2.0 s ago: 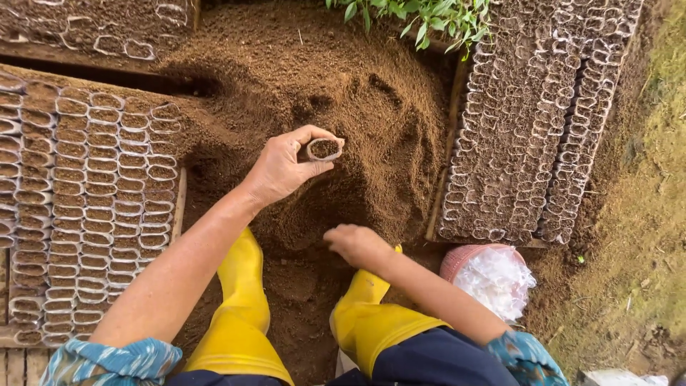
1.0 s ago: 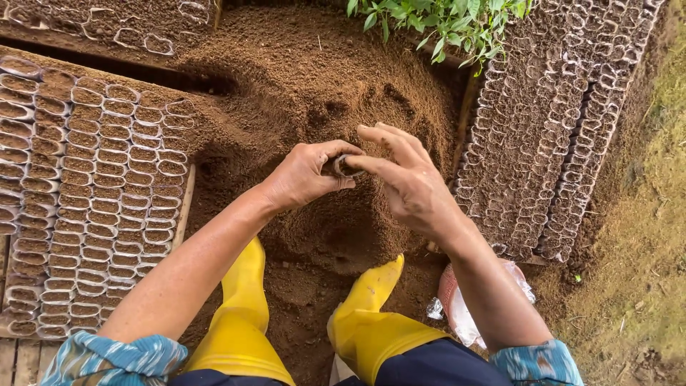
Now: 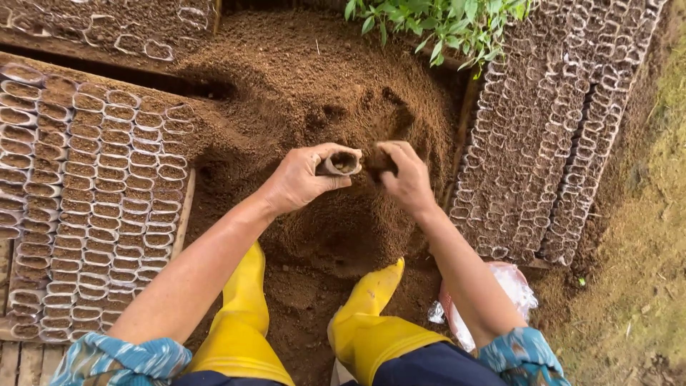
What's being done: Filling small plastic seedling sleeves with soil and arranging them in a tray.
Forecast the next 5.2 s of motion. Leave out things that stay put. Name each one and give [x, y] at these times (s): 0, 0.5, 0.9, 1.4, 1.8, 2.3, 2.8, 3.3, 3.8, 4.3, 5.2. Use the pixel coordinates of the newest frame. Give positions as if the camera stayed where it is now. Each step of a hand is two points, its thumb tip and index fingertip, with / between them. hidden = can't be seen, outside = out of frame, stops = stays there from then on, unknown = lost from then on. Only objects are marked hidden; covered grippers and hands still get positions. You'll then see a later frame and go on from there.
small plastic seedling sleeve: [342, 163] [354, 177] [351, 173] [346, 183] [359, 185] [358, 177] [351, 172] [344, 179] [353, 173] [352, 189] [337, 197]
left hand: [354, 182]/[361, 152] [364, 197]/[369, 175] [363, 194]/[369, 168] [358, 198]/[361, 183] [343, 182]/[369, 154] [349, 183]/[369, 168] [359, 193]/[369, 164] [346, 196]/[359, 165] [359, 195]/[368, 165] [359, 209]/[369, 184] [353, 217]/[357, 204]
right hand: [384, 165]/[379, 142] [415, 142]/[402, 147] [381, 183]/[359, 171] [345, 196]/[343, 189] [365, 192]/[355, 186] [395, 195]/[369, 175] [385, 203]/[356, 171] [365, 178]/[371, 140] [398, 163]/[387, 150] [385, 202]/[347, 182] [378, 216]/[333, 195]

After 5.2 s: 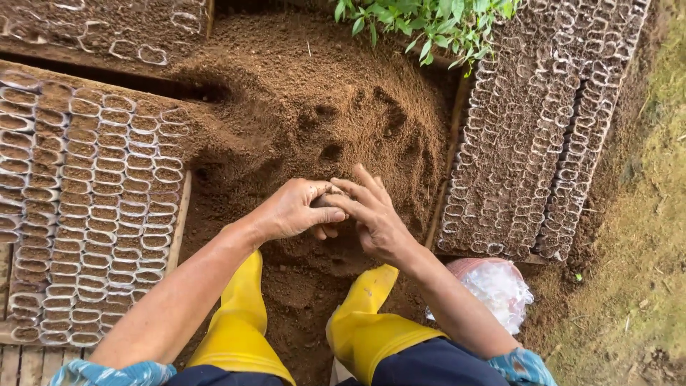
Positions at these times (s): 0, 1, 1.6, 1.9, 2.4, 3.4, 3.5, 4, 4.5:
left hand: [344, 220]/[349, 207] [346, 216]/[353, 195] [341, 217]/[349, 178] [339, 219]/[346, 179] [334, 221]/[344, 192] [336, 212]/[345, 182] [337, 209]/[346, 178] [343, 219]/[350, 196] [338, 210]/[341, 186]
right hand: [370, 219]/[323, 198] [375, 206]/[334, 186] [381, 193]/[361, 187] [341, 207]/[338, 202] [397, 139]/[398, 141] [386, 196]/[365, 168] [383, 195]/[373, 173] [376, 207]/[332, 188] [367, 206]/[335, 185]

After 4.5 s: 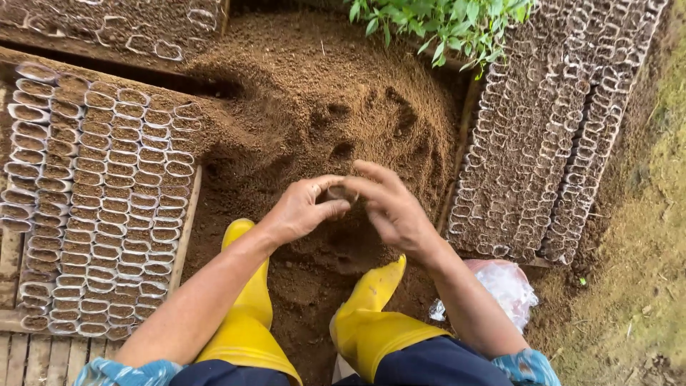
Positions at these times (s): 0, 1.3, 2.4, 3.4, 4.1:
small plastic seedling sleeve: [341, 194] [335, 206] [170, 207] [37, 235] [36, 236]
left hand: [351, 206]/[354, 183] [347, 214]/[352, 213] [181, 216]/[179, 198] [32, 256]/[39, 227] [32, 245]/[24, 216]
right hand: [379, 204]/[349, 181] [374, 222]/[339, 195] [387, 232]/[375, 193] [382, 240]/[362, 215] [384, 237]/[366, 212]

